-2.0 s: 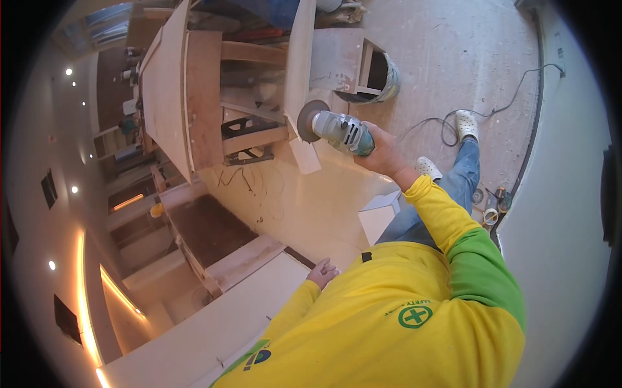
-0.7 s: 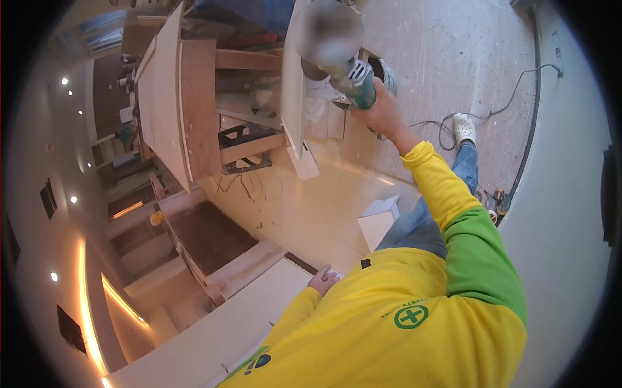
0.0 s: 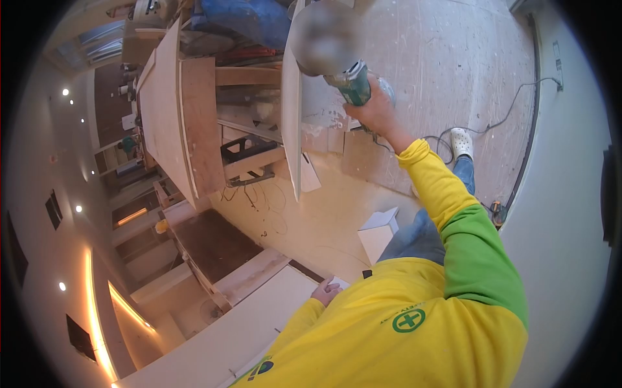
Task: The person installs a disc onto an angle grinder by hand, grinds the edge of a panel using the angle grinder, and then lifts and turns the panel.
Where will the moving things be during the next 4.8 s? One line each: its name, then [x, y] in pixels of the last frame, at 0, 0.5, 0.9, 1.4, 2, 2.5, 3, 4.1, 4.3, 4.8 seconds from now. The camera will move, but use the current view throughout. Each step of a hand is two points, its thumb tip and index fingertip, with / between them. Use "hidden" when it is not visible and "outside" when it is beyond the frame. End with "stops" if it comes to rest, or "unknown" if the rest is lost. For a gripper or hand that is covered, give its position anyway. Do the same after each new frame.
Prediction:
teal angle grinder: [354, 84] [344, 138] [353, 45] [351, 78] [345, 45] [345, 52] [336, 165] [334, 201] [334, 191] [331, 204]
left hand: [339, 288]/[331, 278] [341, 285]/[332, 273] [343, 285]/[337, 274] [353, 277]/[344, 264] [355, 278]/[346, 265] [355, 279]/[349, 266] [342, 293]/[338, 281] [336, 297]/[332, 285] stops
right hand: [347, 103]/[359, 74] [355, 156]/[355, 128] [352, 70]/[364, 43] [350, 99]/[360, 73] [341, 62]/[350, 44] [337, 64]/[344, 51] [327, 185]/[337, 159] [329, 222]/[342, 196] [327, 213]/[340, 188] [323, 222]/[334, 197]

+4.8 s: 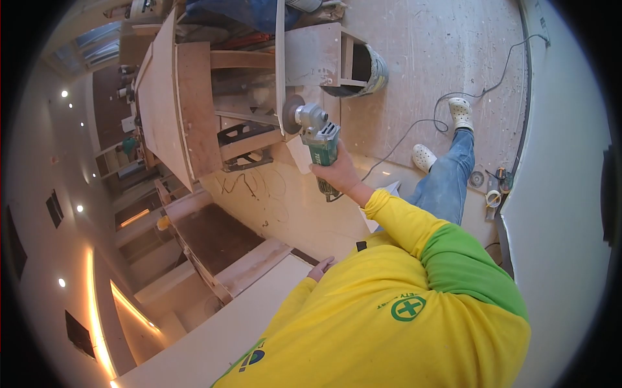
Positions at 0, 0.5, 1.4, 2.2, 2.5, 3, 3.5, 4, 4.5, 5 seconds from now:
teal angle grinder: [322, 145] [322, 144] [329, 103] [326, 98] [330, 41] outside [407, 6] [431, 18] [405, 27] [368, 112]
left hand: [336, 267]/[331, 257] [338, 272]/[332, 256] [341, 264]/[335, 250] [346, 262]/[344, 249] [352, 261]/[347, 246] [365, 248]/[361, 237] [389, 172]/[376, 169] [426, 80]/[411, 62] [387, 101]/[385, 71] [334, 173]/[351, 141]
right hand: [314, 165]/[325, 140] [314, 164]/[324, 139] [326, 127]/[339, 98] [333, 124]/[339, 94] [329, 63]/[340, 37] outside [399, 5]/[401, 8] [417, 7]/[418, 17] [398, 14]/[397, 26] [364, 96]/[361, 103]

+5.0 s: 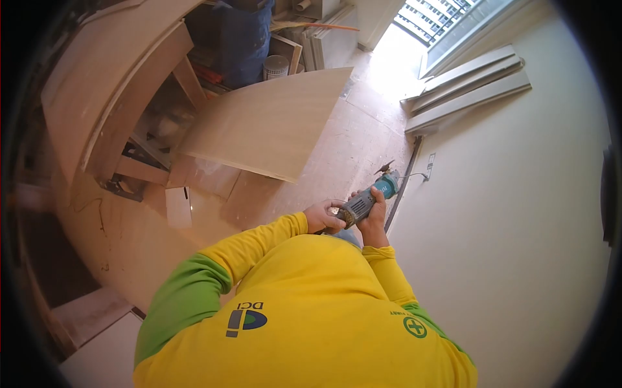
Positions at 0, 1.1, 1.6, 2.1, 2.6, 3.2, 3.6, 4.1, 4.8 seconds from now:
teal angle grinder: [373, 196] [375, 228] [359, 268] [360, 254] [357, 237] [353, 241] [352, 242] [352, 242] hidden
left hand: [343, 223]/[346, 208] [361, 265]/[349, 244] [310, 272]/[301, 252] [266, 275]/[256, 255] [268, 274]/[258, 253] [271, 270]/[259, 250] [273, 267]/[261, 248] [263, 236]/[250, 229] [128, 97]/[131, 92]
right hand: [374, 188]/[363, 190] [357, 233]/[353, 236] [353, 273]/[349, 273] [355, 255]/[354, 258] [352, 238]/[351, 241] [348, 245]/[351, 251] [305, 284]/[308, 288] [373, 273]/[369, 274] [356, 174]/[354, 176]

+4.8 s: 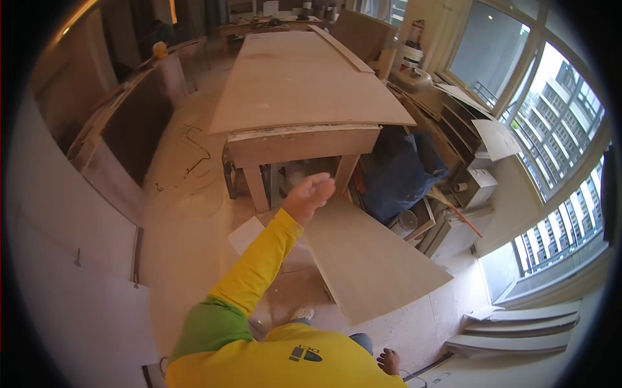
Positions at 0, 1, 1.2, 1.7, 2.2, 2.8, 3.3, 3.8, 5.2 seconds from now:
large light wood panel: [369, 262] hidden hidden hidden hidden [375, 255] [372, 245] [392, 182] [332, 160]
small wooden box stool: [362, 289] [362, 289] [362, 289] [362, 289] [362, 289] [362, 289] [362, 289] [362, 289] [408, 299]
right hand: [385, 350]/[383, 349] [422, 311]/[416, 310] [427, 310]/[421, 309] [427, 306]/[417, 303] [417, 299]/[407, 303] [412, 292]/[408, 303] [416, 255]/[409, 266] [413, 214]/[409, 224] [430, 305]/[428, 305]

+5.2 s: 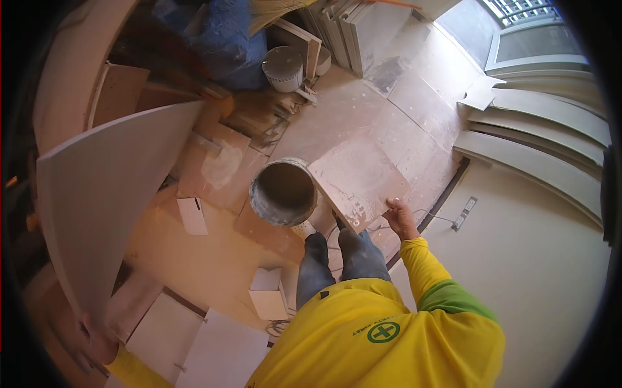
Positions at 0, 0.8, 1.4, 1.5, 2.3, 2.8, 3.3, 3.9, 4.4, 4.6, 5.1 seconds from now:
large light wood panel: [112, 199] [112, 205] [108, 185] [107, 203] [110, 308] [88, 294] [84, 284] [56, 238] [56, 325] [78, 359] outside
small wooden box stool: [359, 180] [366, 94] [350, 93] stops
left hand: [82, 312]/[80, 302] [86, 334]/[83, 329] [98, 318]/[91, 311] [97, 314]/[89, 309] [120, 344]/[111, 344] [92, 343]/[83, 342] [96, 317]/[92, 303] [57, 289]/[57, 284] unknown
right hand: [389, 200]/[387, 194] [371, 112]/[367, 111] [366, 201]/[368, 203] [364, 197]/[368, 197] [53, 211]/[66, 176] [23, 179]/[45, 180] unknown

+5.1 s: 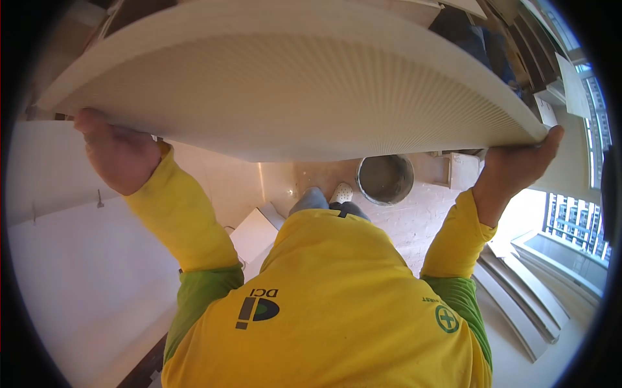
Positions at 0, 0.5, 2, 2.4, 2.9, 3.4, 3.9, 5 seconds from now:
large light wood panel: [301, 97] [278, 171] [231, 247] [320, 216] [383, 230] [437, 228] [428, 213] [422, 199]
left hand: [71, 127]/[85, 85] [119, 152]/[134, 128] [107, 200]/[128, 178] [201, 214]/[198, 183] [451, 271]/[448, 258] [490, 270]/[490, 270] [356, 205]/[347, 217] [360, 192]/[360, 195]
right hand: [558, 133]/[547, 115] [511, 204]/[499, 193] [458, 328]/[427, 308] [497, 302]/[483, 284] [381, 259]/[390, 259] [449, 248]/[443, 248] [462, 235]/[460, 238] [465, 212]/[463, 216]

